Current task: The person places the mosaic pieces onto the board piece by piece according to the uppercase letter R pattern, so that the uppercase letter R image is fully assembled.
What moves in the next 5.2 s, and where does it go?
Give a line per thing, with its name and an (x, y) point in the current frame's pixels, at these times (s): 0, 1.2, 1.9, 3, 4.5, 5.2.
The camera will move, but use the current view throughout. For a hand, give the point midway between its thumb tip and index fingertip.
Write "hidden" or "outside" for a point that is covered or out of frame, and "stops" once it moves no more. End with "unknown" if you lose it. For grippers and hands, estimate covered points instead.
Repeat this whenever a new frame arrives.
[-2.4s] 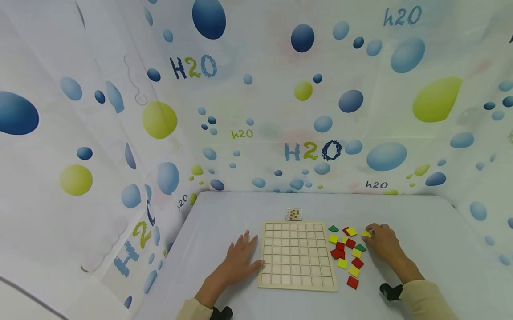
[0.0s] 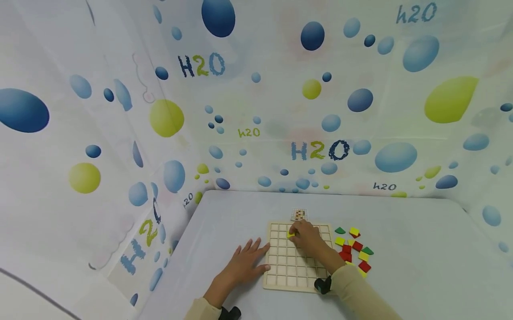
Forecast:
red square tile: (347, 249) (347, 249) (347, 249) (350, 243) (320, 227) (300, 232)
right hand: (284, 237) (294, 231) (338, 241) (340, 247) (311, 229) (293, 236)

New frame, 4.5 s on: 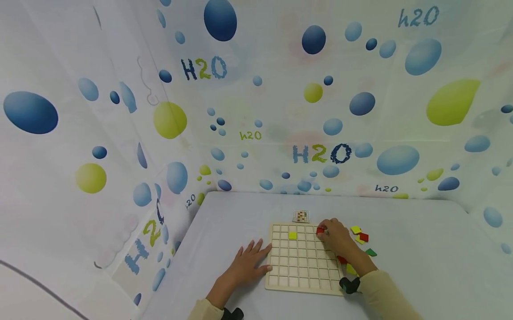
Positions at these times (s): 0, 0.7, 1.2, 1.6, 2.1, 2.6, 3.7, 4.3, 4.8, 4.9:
red square tile: (321, 230) (301, 235) stops
yellow square tile: (356, 229) (356, 229) (356, 229) (356, 229) (356, 229) (357, 230) (312, 236) (307, 241) stops
right hand: (312, 232) (293, 238) (302, 231) (337, 223) (348, 229) (349, 231) (303, 237) (300, 244) (329, 237) (330, 239)

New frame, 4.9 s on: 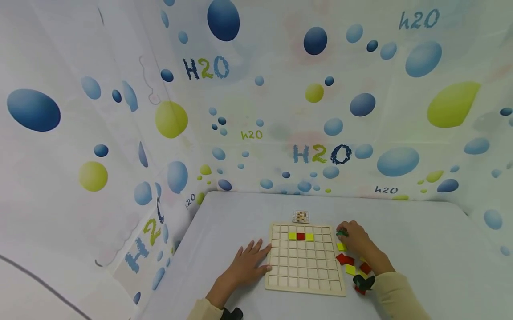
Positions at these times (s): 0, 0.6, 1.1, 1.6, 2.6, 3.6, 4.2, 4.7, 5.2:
green tile with cut corner: (342, 232) (339, 231) (338, 230) (338, 236) (316, 238) stops
right hand: (332, 234) (337, 231) (329, 232) (329, 237) (308, 242) (338, 233) (360, 240) (368, 240) (355, 237)

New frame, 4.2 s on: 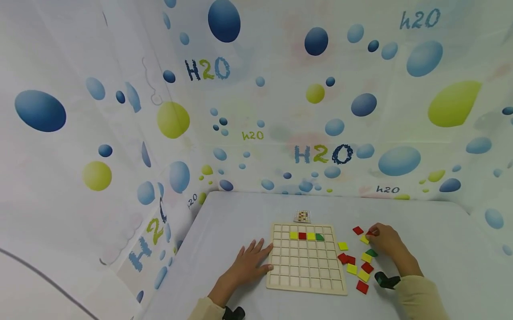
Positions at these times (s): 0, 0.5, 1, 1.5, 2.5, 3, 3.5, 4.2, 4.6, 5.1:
red square tile: (374, 233) (374, 235) (364, 232) (350, 230) (295, 241) stops
red square tile: (358, 230) (358, 230) (358, 230) (358, 230) (358, 230) (358, 230) (358, 230) (344, 230) (345, 230) (340, 228)
right hand: (362, 236) (370, 236) (356, 234) (341, 232) (287, 243) (287, 246) (310, 229) (336, 230) (337, 231) (331, 230)

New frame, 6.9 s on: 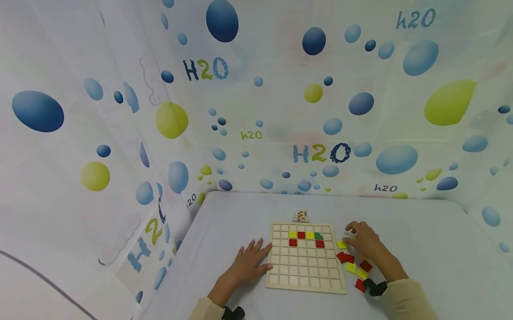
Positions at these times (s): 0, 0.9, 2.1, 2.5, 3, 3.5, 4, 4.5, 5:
yellow square tile: hidden (347, 234) (295, 249) stops
red square tile: (341, 257) (341, 257) (341, 257) (341, 257) (342, 256) (342, 256) (355, 246) (352, 245) (344, 234)
right hand: (338, 236) (340, 235) (287, 250) (286, 254) (309, 252) (331, 256) (345, 248) (344, 247) (334, 236)

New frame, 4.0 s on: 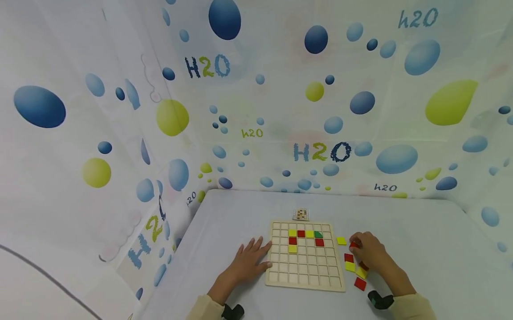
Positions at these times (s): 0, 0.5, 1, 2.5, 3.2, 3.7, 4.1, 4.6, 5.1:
red square tile: (354, 244) (351, 243) (344, 233) (303, 249) stops
yellow square tile: (341, 241) (341, 241) (341, 241) (341, 241) (341, 241) (343, 241) (346, 241) (323, 243) (310, 249)
right hand: (344, 246) (344, 246) (334, 235) (294, 253) (329, 238) (333, 242) (336, 242) (314, 244) (302, 251)

